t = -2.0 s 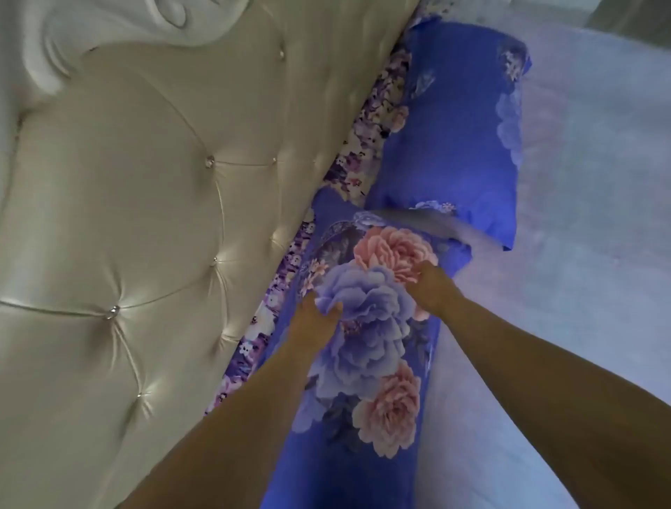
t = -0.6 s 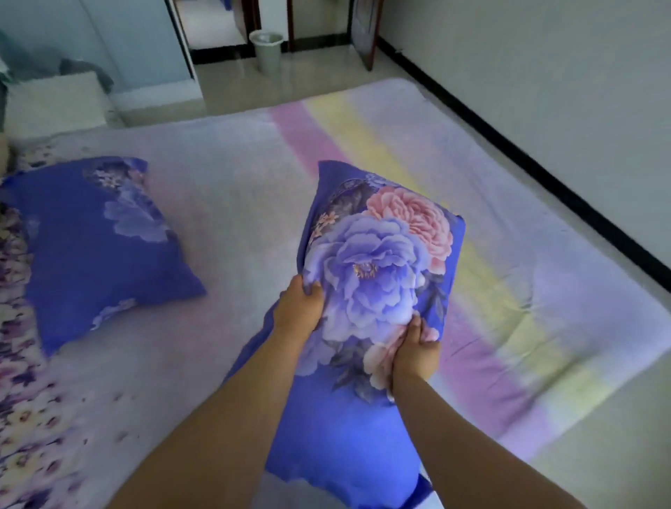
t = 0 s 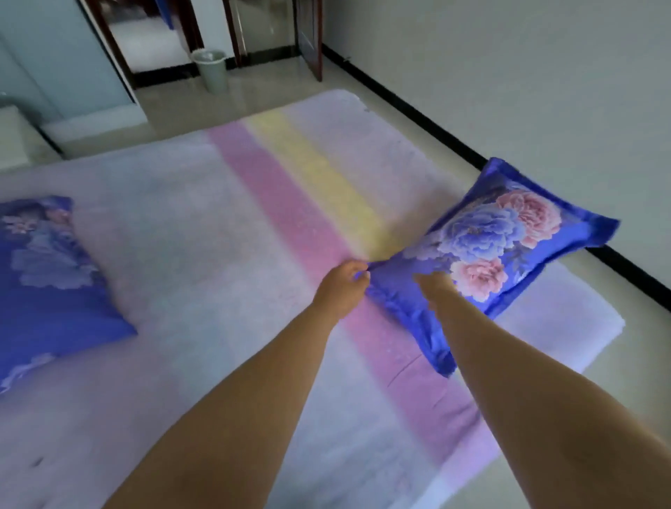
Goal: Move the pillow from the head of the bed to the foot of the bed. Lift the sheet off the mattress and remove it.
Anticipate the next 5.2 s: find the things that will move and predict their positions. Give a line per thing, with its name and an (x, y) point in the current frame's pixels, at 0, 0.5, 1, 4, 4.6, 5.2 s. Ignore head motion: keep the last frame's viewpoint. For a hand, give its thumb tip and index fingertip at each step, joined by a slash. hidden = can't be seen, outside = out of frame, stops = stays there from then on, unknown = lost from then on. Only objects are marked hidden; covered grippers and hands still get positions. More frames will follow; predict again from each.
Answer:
blue pillow with pink and blue peonies: (482, 257) (438, 274) (438, 274) (438, 274) (438, 274) hidden
blue pillow with floral print: (42, 289) (42, 289) (42, 289) (487, 177) (423, 292) hidden
left hand: (362, 277)/(364, 271) (7, 413)/(21, 406) outside (484, 253)/(433, 214) (200, 494)/(204, 488) outside
right hand: (409, 276)/(415, 281) (49, 382)/(60, 383) (22, 403)/(20, 407) (523, 232)/(527, 240) (229, 495)/(236, 473) outside

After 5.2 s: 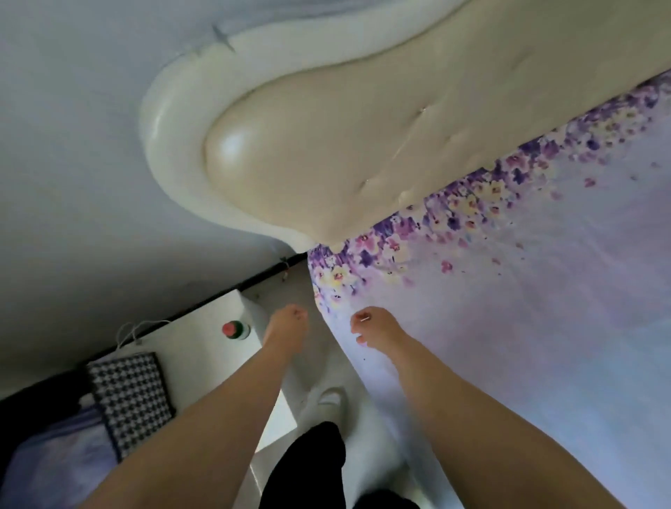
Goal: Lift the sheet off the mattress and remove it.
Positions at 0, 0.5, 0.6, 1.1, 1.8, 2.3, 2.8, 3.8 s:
lilac striped bed sheet with floral border: (566, 315) (566, 315) (566, 315) (566, 315) (566, 315) (419, 288) (440, 280) (617, 366)
left hand: (299, 314)/(302, 316) (263, 305)/(266, 306) (260, 304)/(263, 306) (261, 334)/(267, 335) (277, 324)/(281, 329) (289, 310)/(288, 300) (312, 285)/(311, 291) (398, 371)/(398, 367)
right hand: (353, 324)/(351, 329) (305, 295)/(306, 298) (301, 294)/(307, 292) (312, 291)/(307, 277) (318, 286)/(319, 287) (333, 283)/(329, 283) (336, 285)/(332, 282) (471, 407)/(469, 408)

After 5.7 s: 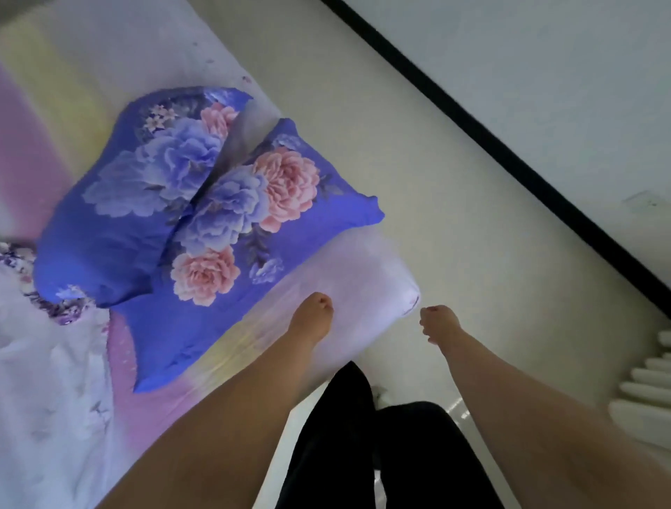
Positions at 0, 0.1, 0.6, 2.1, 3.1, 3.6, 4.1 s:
blue pillow with pink and blue peonies: (239, 247) (239, 247) (239, 247) (239, 247) (239, 247) (200, 205) (150, 150)
lilac striped bed sheet with floral border: (63, 168) (63, 168) (63, 168) (325, 283) (338, 286) (296, 268) (177, 263)
left hand: (325, 305)/(328, 306) (337, 297)/(340, 296) (378, 279)/(372, 268) (404, 284)/(400, 280) (301, 242)/(301, 263) unknown
right hand: (422, 314)/(420, 318) (433, 306)/(428, 313) (430, 288)/(423, 296) (412, 301)/(410, 309) (406, 251)/(398, 243) (354, 257)/(368, 241) (219, 241)/(211, 226)

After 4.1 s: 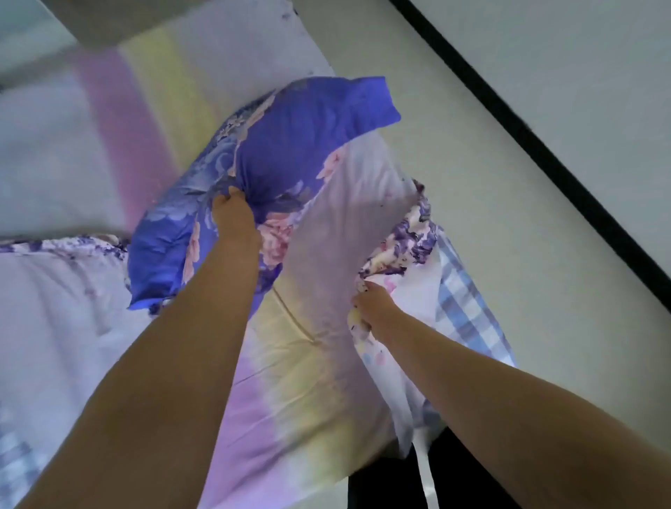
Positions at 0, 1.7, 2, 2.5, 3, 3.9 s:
blue pillow with pink and blue peonies: (278, 184) (331, 275) stops
lilac striped bed sheet with floral border: (294, 304) (88, 189) stops
left hand: (234, 194)/(238, 201) (475, 203)/(487, 198) (537, 148)/(558, 146) (490, 106)/(504, 96) outside outside
right hand: (353, 298)/(350, 284) (562, 197)/(566, 197) (623, 134)/(616, 138) (578, 55)/(571, 61) outside outside

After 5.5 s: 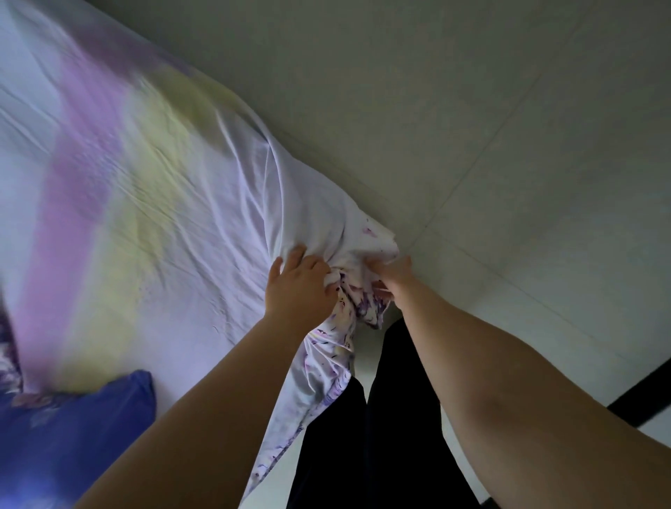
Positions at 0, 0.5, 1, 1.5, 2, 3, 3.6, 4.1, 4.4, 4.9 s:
lilac striped bed sheet with floral border: (147, 220) (143, 238) (139, 245) outside outside outside (92, 240) stops
left hand: (331, 283)/(325, 267) (332, 284)/(326, 266) (390, 326)/(386, 279) (219, 344)/(224, 313) outside outside outside outside outside outside
right hand: (364, 261)/(384, 259) (345, 267)/(345, 296) (483, 222)/(486, 224) (220, 290)/(215, 285) outside outside outside outside outside outside

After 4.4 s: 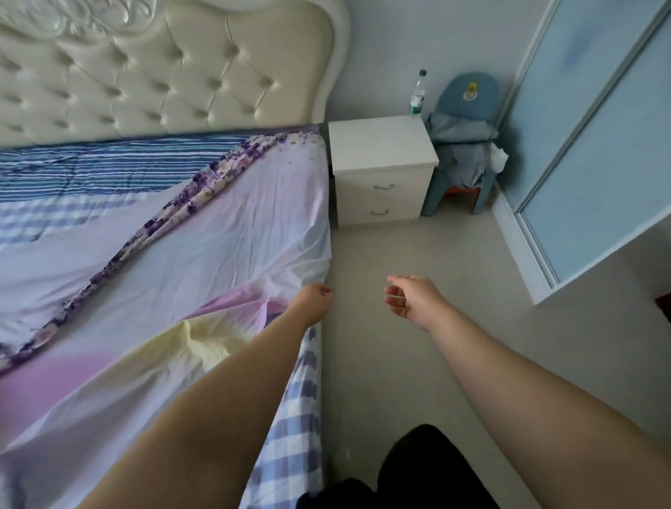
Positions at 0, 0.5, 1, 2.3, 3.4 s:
lilac striped bed sheet with floral border: (147, 299) (147, 299) (147, 299) (241, 148) (249, 122)
left hand: (327, 298)/(330, 295) (313, 167)/(314, 164) (287, 119)/(287, 123) (290, 127)/(292, 131) (301, 131)/(296, 132)
right hand: (390, 279)/(391, 281) (372, 155)/(370, 154) (325, 114)/(323, 113) (305, 129)/(301, 132) (298, 100)/(295, 104)

